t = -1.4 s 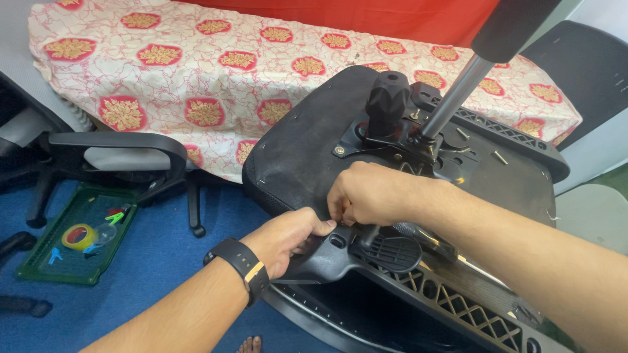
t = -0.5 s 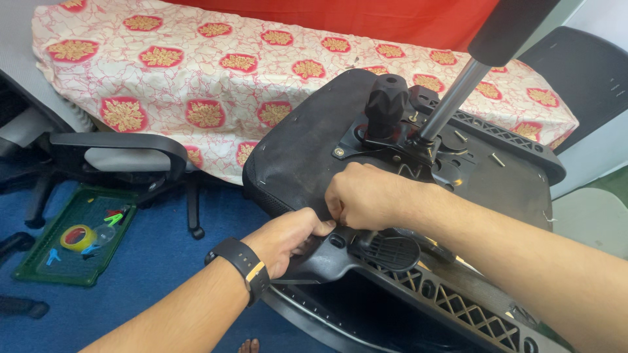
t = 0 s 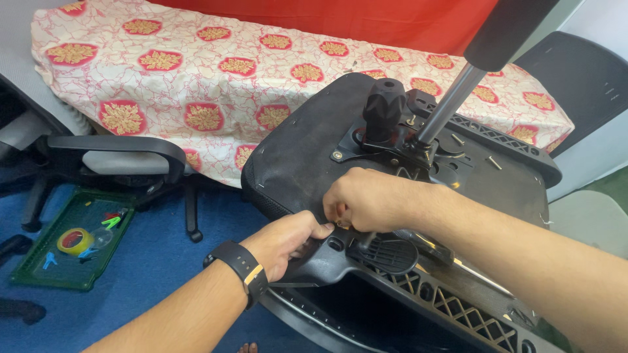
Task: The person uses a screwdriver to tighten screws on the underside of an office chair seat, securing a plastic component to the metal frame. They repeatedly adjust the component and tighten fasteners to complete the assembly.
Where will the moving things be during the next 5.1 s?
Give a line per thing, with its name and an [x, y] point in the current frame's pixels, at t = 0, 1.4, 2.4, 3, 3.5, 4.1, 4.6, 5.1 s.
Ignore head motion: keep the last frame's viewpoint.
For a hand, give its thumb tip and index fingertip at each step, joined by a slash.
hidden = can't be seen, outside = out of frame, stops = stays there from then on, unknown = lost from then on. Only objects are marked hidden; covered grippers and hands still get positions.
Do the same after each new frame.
left hand: [333, 226]/[330, 238] [330, 229]/[324, 238] [328, 228]/[319, 234] [327, 222]/[316, 227] [328, 217]/[318, 224] [329, 213]/[320, 218] [324, 212]/[327, 218] [325, 211]/[328, 215]
right hand: [345, 223]/[338, 224] [343, 219]/[358, 220] [345, 218]/[356, 217] [341, 207]/[352, 211] [352, 210]/[348, 206] [343, 207]/[354, 205] [348, 204]/[349, 206] [340, 195]/[340, 199]

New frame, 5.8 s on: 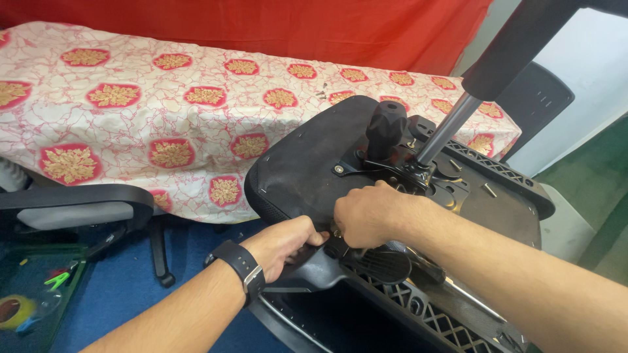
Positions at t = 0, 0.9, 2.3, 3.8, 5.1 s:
left hand: [318, 238]/[324, 243] [323, 244]/[318, 251] stops
right hand: [351, 232]/[350, 234] [350, 241]/[346, 241] [348, 242]/[335, 242] [349, 246]/[335, 241] [335, 248]/[336, 242]

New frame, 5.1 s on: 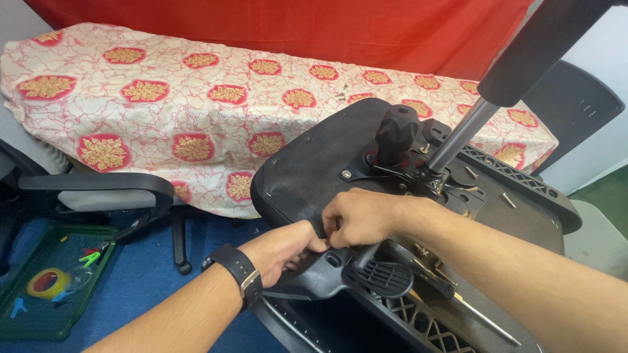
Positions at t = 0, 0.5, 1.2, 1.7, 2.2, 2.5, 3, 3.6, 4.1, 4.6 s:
left hand: [324, 243]/[321, 248] [326, 243]/[316, 248] [319, 239]/[318, 225] [320, 238]/[334, 211] [325, 239]/[331, 224] [327, 231]/[325, 232] [338, 236]/[335, 234] [340, 237]/[341, 240] [341, 241]/[338, 240] [337, 232]/[338, 234]
right hand: [336, 245]/[339, 239] [338, 244]/[341, 242] [348, 244]/[337, 240] [337, 243]/[335, 237] [341, 237]/[338, 228] [332, 239]/[341, 232] [338, 239]/[350, 218] [413, 257]/[402, 256] [391, 290]/[389, 267] [396, 282]/[398, 265]

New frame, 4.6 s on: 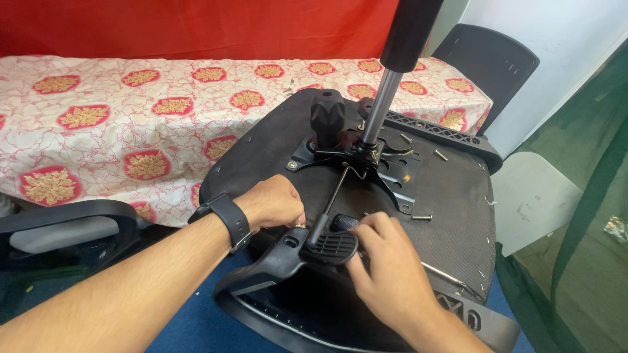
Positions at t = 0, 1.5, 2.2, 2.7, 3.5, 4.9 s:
black-handled screwdriver: [407, 257] [394, 123] [312, 179] stops
right hand: [347, 253]/[348, 238] [408, 89]/[444, 43] [314, 158]/[321, 111] [310, 150]/[307, 119] [309, 145]/[323, 117] [310, 144]/[323, 119]

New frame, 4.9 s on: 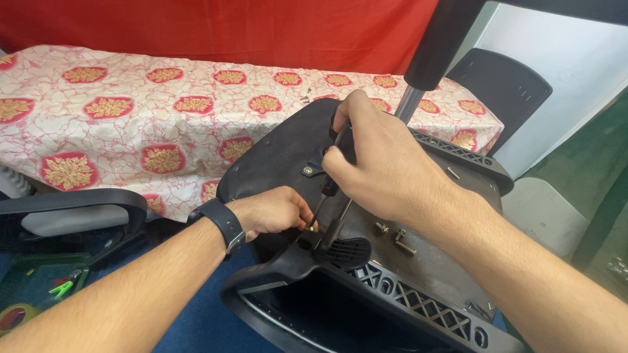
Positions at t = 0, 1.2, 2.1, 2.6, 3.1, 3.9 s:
right hand: [333, 152]/[346, 128] [337, 157]/[346, 130] [313, 157]/[335, 132] [338, 176]/[316, 158] [308, 158]/[331, 128] [328, 162]/[342, 150]

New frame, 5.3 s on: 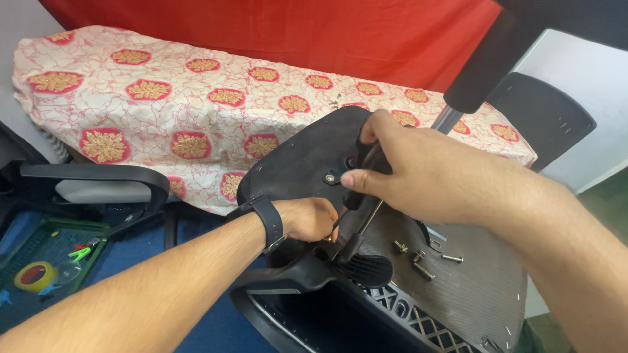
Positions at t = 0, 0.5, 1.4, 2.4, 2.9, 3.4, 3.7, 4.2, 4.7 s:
brass-colored bolt: [329, 239] [330, 240] [330, 245] [331, 253] [332, 258] [331, 258] [332, 258] hidden hidden
left hand: [327, 229]/[331, 242] [331, 234]/[333, 244] [327, 233]/[333, 247] [334, 247]/[320, 245] [330, 255]/[322, 245] stops
right hand: [350, 176]/[366, 151] [348, 175]/[354, 151] [345, 189]/[349, 172] [345, 160]/[359, 149] [352, 192]/[335, 177] [344, 162]/[375, 150] [362, 199]/[344, 183] [361, 184]/[367, 171] [357, 173]/[382, 171]

